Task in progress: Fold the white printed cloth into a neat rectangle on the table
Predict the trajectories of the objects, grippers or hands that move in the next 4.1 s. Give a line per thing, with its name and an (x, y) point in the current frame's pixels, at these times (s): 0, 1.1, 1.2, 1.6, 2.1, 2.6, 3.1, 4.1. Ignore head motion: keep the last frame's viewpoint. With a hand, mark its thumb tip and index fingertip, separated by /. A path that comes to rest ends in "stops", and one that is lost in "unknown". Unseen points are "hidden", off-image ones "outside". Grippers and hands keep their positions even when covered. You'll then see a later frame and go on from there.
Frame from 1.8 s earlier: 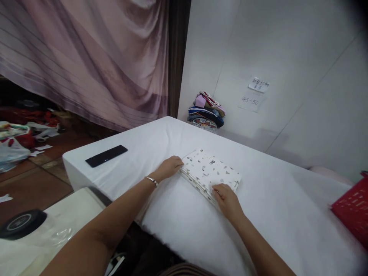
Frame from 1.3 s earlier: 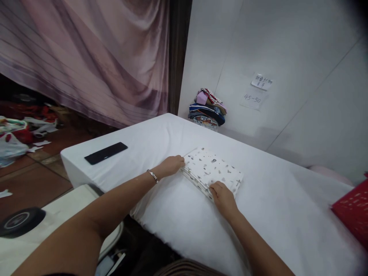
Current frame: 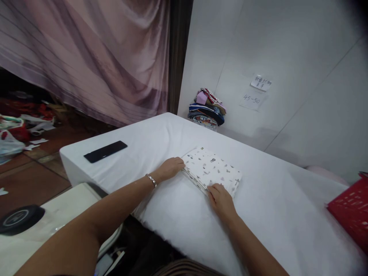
left hand: (182, 166)/(185, 168) (178, 162)/(180, 162) (176, 163)/(177, 163) (176, 164)/(176, 167) (178, 165)/(177, 168) (177, 165)/(177, 166) (181, 160)/(181, 159) (196, 167)/(197, 161)
right hand: (210, 192)/(206, 190) (211, 189)/(207, 188) (211, 189)/(207, 188) (211, 190)/(207, 188) (211, 190)/(207, 188) (210, 190)/(206, 186) (209, 190)/(204, 188) (216, 180)/(218, 172)

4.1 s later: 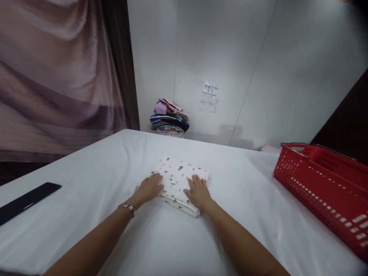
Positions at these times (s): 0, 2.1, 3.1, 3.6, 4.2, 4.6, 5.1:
white printed cloth: (177, 183) (184, 180) stops
left hand: (162, 183)/(164, 176) (171, 176)/(165, 168) (175, 196)/(179, 183) (162, 197)/(167, 187) (152, 191)/(160, 186) (175, 191)/(178, 191) (173, 192)/(177, 194)
right hand: (185, 189)/(188, 179) (202, 166)/(207, 159) (183, 209)/(182, 190) (192, 212)/(189, 196) (204, 206)/(194, 196) (188, 196)/(186, 194) (192, 195)/(186, 194)

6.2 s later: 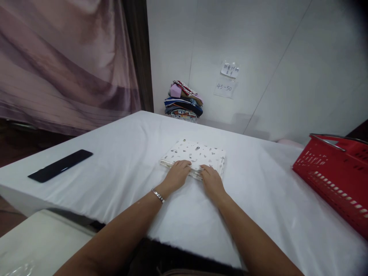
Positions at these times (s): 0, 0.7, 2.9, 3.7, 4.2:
white printed cloth: (194, 158) (195, 158) (207, 164) stops
left hand: (187, 171)/(191, 173) (189, 171)/(191, 173) (193, 142)/(189, 137) (197, 187)/(201, 183) (198, 188)/(197, 184)
right hand: (203, 175)/(199, 176) (202, 177)/(197, 173) (230, 172)/(231, 174) (234, 187)/(231, 183) (229, 188)/(225, 185)

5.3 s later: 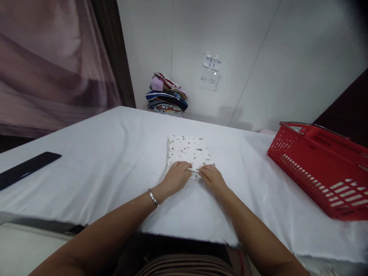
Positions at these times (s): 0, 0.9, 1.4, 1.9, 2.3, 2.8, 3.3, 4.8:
right hand: (201, 173)/(197, 172) (201, 174)/(200, 174) (207, 176)/(203, 177) (208, 176)/(202, 176) (222, 175)/(218, 176) (217, 176)/(213, 174) (215, 175)/(211, 174) (217, 178)/(213, 173)

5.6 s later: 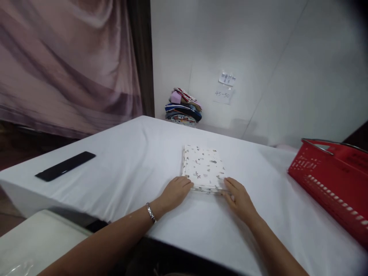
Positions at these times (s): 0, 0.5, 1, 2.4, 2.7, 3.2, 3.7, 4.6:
left hand: (188, 187)/(193, 188) (185, 172)/(185, 175) (189, 174)/(185, 177) (183, 181)/(178, 187) (183, 180)/(180, 187) (184, 180)/(180, 187) (188, 187)/(183, 191) (185, 187)/(180, 193)
right hand: (224, 192)/(222, 181) (213, 197)/(209, 184) (213, 199)/(207, 185) (186, 183)/(183, 187) (185, 184)/(183, 186) (186, 184)/(183, 184) (189, 180)/(187, 184) (189, 183)/(186, 185)

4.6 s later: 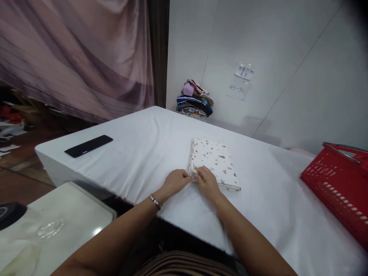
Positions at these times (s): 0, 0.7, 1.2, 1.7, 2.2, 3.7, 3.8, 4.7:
white printed cloth: (213, 163) (213, 162) (212, 163) (211, 161) (205, 166) (206, 166) (204, 162) (196, 150)
left hand: (193, 177)/(187, 182) (189, 173)/(186, 178) (194, 166)/(188, 174) (194, 171)/(187, 175) (192, 174)/(187, 177) (188, 172)/(184, 173) (182, 162)/(178, 162) (174, 151)/(167, 150)
right hand: (196, 174)/(194, 175) (195, 176)/(191, 173) (194, 177)/(190, 172) (200, 176)/(194, 172) (198, 139)/(195, 137) (196, 140)/(200, 138) (198, 136)/(203, 136) (186, 162)/(184, 154)

